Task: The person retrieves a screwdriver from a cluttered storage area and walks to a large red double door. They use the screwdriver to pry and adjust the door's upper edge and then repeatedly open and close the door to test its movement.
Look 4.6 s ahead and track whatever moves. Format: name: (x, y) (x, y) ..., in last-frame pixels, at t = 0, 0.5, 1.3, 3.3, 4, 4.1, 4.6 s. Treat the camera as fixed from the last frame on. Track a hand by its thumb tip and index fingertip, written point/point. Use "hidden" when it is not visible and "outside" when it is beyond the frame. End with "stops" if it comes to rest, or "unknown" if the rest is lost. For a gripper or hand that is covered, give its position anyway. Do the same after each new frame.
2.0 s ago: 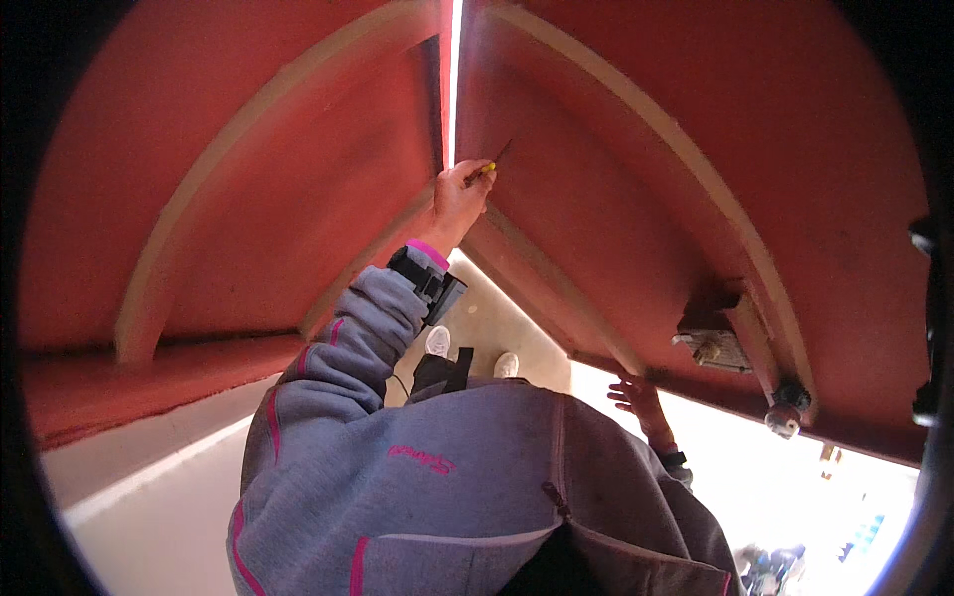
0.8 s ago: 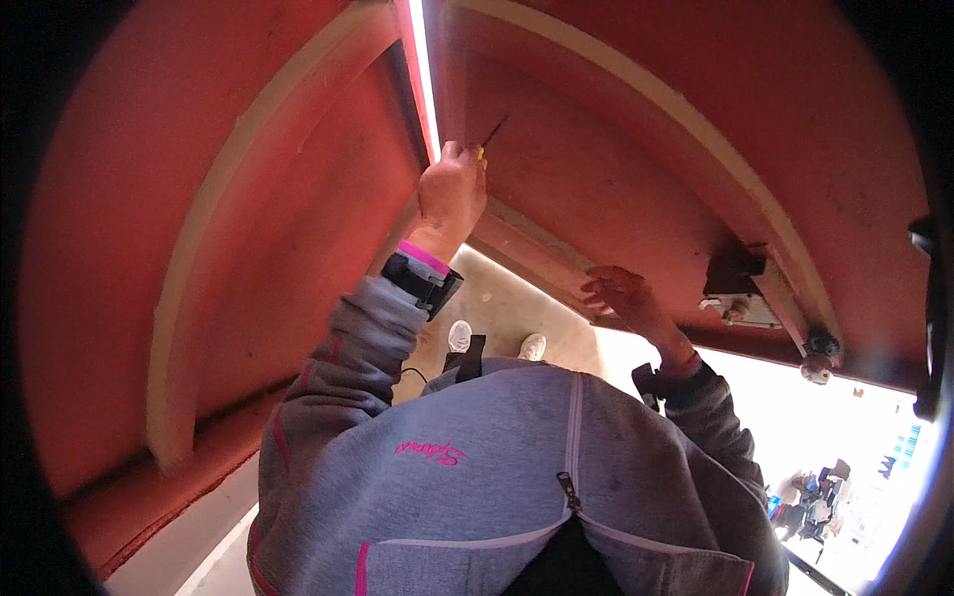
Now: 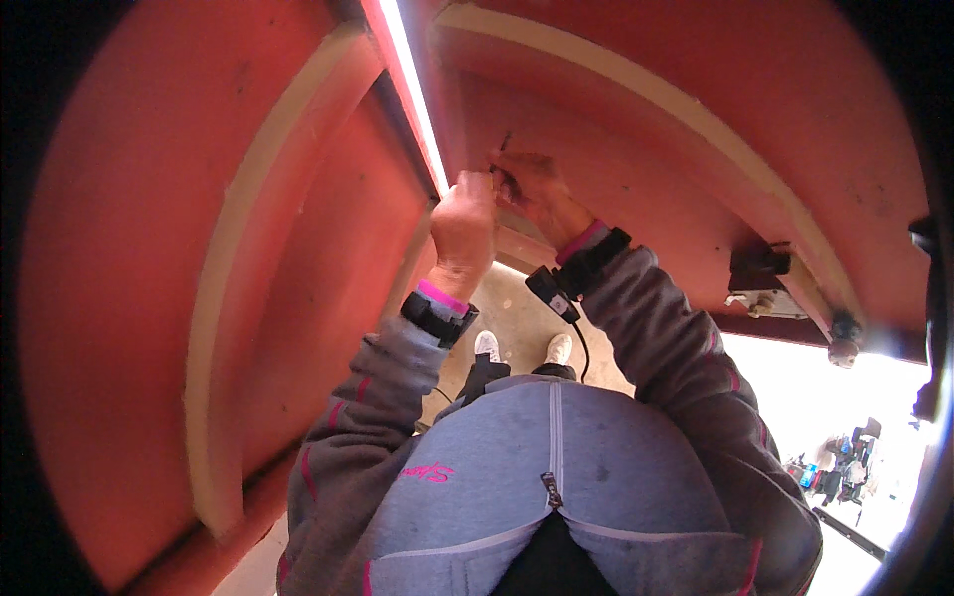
yellow and black screwdriver: (493, 168) (489, 179) (485, 190) (495, 182) stops
left hand: (499, 189)/(487, 186) (484, 209)/(477, 201) (485, 192)/(492, 204) (495, 206)/(482, 187) (503, 207)/(488, 203) (497, 188)/(495, 192) (510, 210)/(499, 208)
right hand: (494, 151)/(494, 160) (495, 156)/(488, 169) (501, 158)/(487, 168) (498, 163)/(481, 169) (501, 166)/(484, 161) (501, 160)/(481, 161) (497, 158)/(472, 173)

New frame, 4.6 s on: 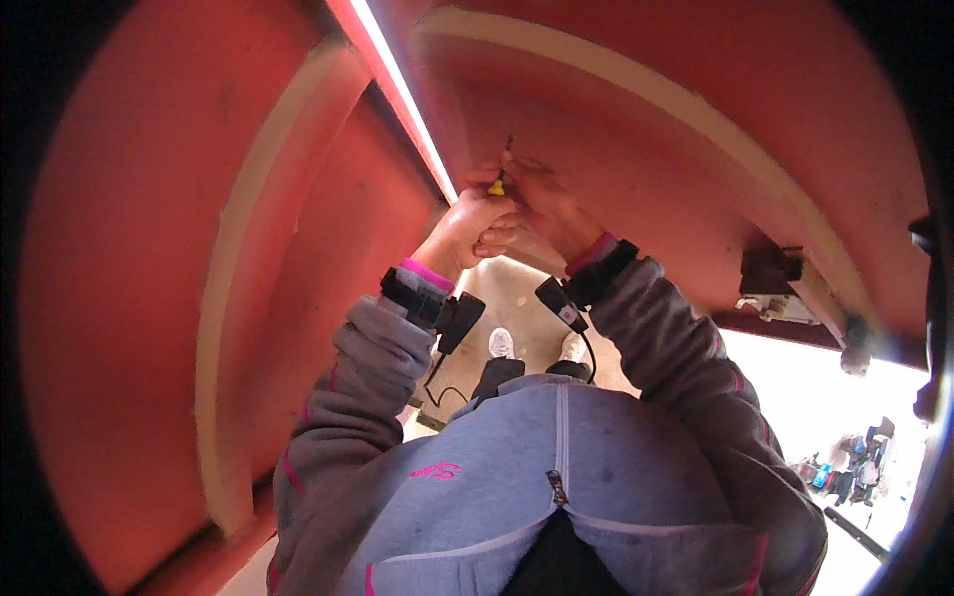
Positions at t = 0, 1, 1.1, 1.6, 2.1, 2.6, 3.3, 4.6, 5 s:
yellow and black screwdriver: (499, 182) (492, 187) (487, 190) (500, 229) (614, 351) (693, 364) (800, 343) (726, 229) (693, 239)
left hand: (517, 206)/(507, 205) (506, 207)/(503, 211) (494, 199)/(490, 203) (510, 229)/(504, 240) (620, 349)/(618, 352) (695, 374)/(685, 378) (802, 352)/(795, 353) (734, 227)/(732, 231) (697, 227)/(693, 235)
right hand: (504, 155)/(479, 170) (512, 170)/(487, 165) (542, 210)/(524, 186) (679, 324)/(661, 306) (745, 375)/(729, 365) (787, 385)/(774, 377) (842, 347)/(835, 341) (689, 97)/(648, 103) (472, 97)/(438, 123)

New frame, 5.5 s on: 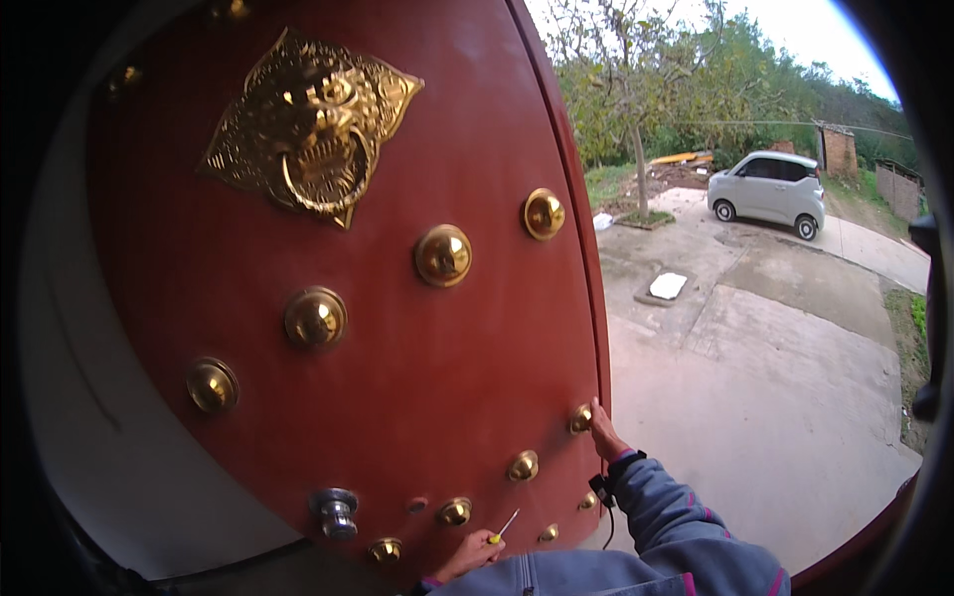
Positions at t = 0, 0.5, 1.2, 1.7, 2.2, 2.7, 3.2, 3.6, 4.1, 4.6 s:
yellow and black screwdriver: (496, 536) (505, 519) (504, 568) (577, 544) (729, 499) (800, 460) (809, 470) (811, 466) (817, 444) (848, 409)
left hand: (503, 543)/(501, 544) (508, 527)/(508, 524) (512, 575)/(510, 574) (581, 551)/(579, 552) (730, 507)/(728, 506) (799, 465)/(796, 468) (807, 474)/(805, 477) (810, 469)/(807, 472) (816, 448)/(812, 451) (848, 412)/(846, 415)
right hand: (586, 424)/(589, 402) (617, 363)/(603, 360) (706, 431)/(697, 436) (741, 543)/(745, 534) (775, 571)/(804, 547) outside (793, 595)/outside unknown

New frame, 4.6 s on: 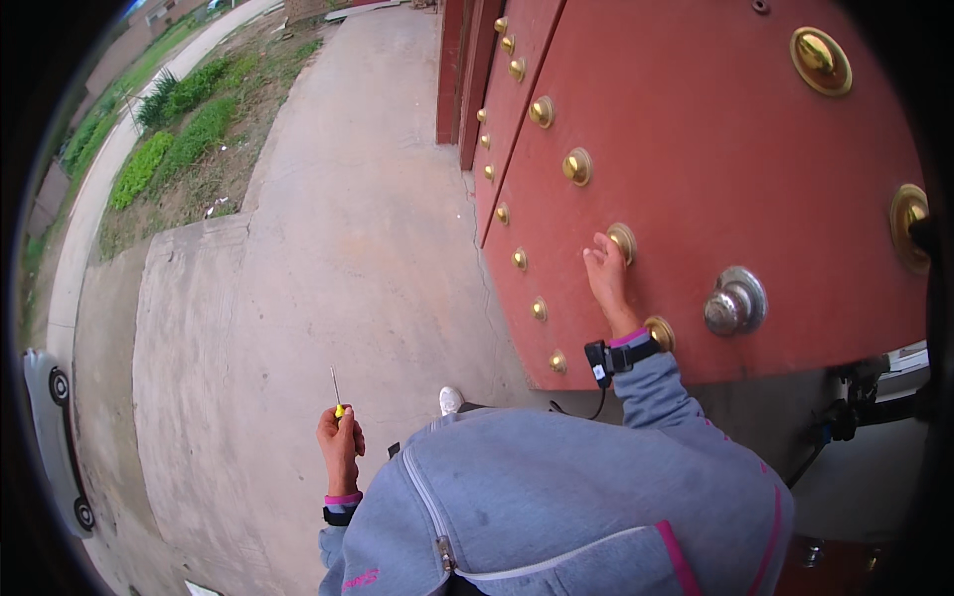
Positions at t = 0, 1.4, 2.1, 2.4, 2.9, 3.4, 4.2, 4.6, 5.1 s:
yellow and black screwdriver: (340, 410) (332, 242) (411, 311) (521, 420) (620, 495) (601, 510) (383, 426) (307, 385) (249, 358)
left hand: (348, 409)/(351, 410) (332, 237)/(340, 249) (416, 314)/(415, 319) (523, 427)/(515, 430) (627, 502)/(616, 501) (607, 517)/(596, 516) (385, 436)/(378, 432) (309, 396)/(305, 395) (249, 368)/(250, 369)
right hand: (579, 251)/(596, 233) (497, 167)/(519, 153) (515, 356)/(521, 345) (581, 501)/(589, 489) outside/(622, 590) outside outside (352, 585)/(368, 581) (280, 551)/(296, 548)

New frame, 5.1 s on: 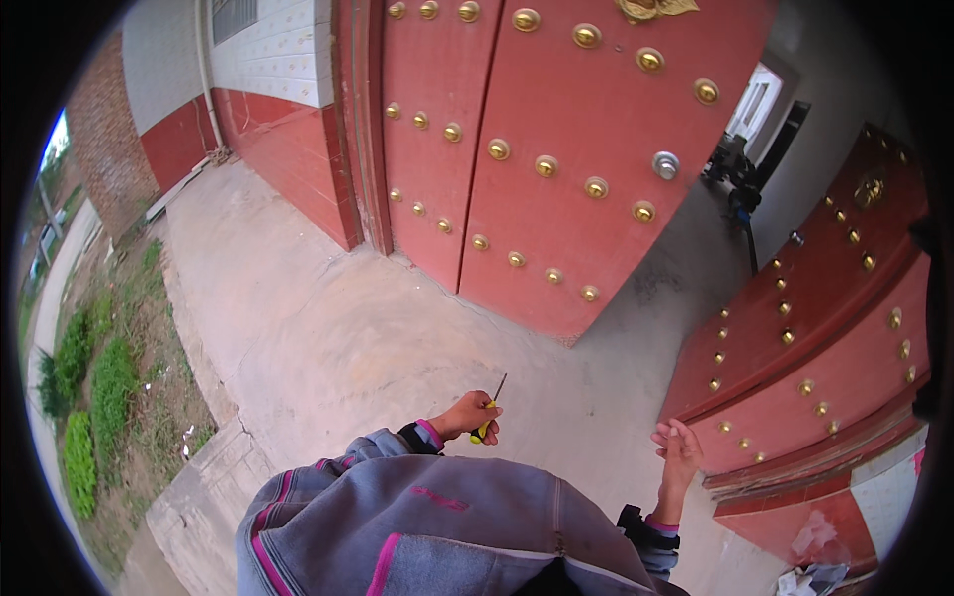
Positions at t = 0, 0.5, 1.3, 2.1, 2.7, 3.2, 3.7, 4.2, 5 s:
yellow and black screwdriver: (489, 408) (390, 366) (382, 353) (382, 369) (327, 393) (325, 397) (324, 388) (326, 363) (353, 363)
left hand: (502, 410)/(495, 417) (399, 364)/(400, 375) (390, 353)/(392, 363) (390, 367)/(391, 378) (333, 388)/(337, 399) (333, 392)/(336, 402) (332, 384)/(335, 395) (334, 363)/(339, 366) (362, 372)/(361, 373)
right hand: (675, 429)/(673, 421) (608, 363)/(612, 353) (588, 392)/(596, 377) (585, 376)/(587, 364) (475, 302)/(471, 292) (451, 308)/(448, 298) (420, 318)/(417, 307) (372, 352)/(369, 346) (370, 401)/(370, 382)

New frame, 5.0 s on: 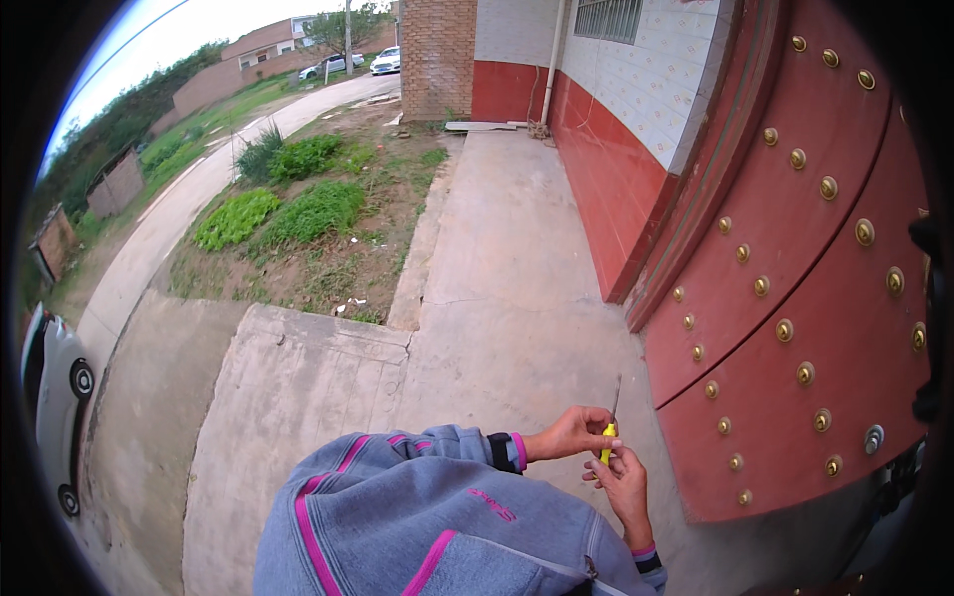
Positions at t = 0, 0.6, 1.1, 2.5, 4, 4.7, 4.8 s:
yellow and black screwdriver: (611, 428) (629, 437) (658, 448) (673, 432) (854, 476) (866, 433) (867, 429)
red door leaf with brass studs and silver knob: (850, 335) (850, 335) (850, 335) (850, 335) (850, 335) (874, 359) (871, 361)
left hand: (617, 443)/(611, 440) (609, 448)/(610, 447) (596, 454)/(577, 451) (586, 448)/(573, 450) (770, 461)/(771, 464) (785, 436)/(785, 437) (784, 439)/(785, 440)
right hand: (595, 463)/(603, 448) (623, 456)/(622, 451) (648, 461)/(651, 457) (669, 441)/(661, 440) (853, 468)/(859, 463) (866, 431)/(873, 419) (864, 429)/(872, 415)

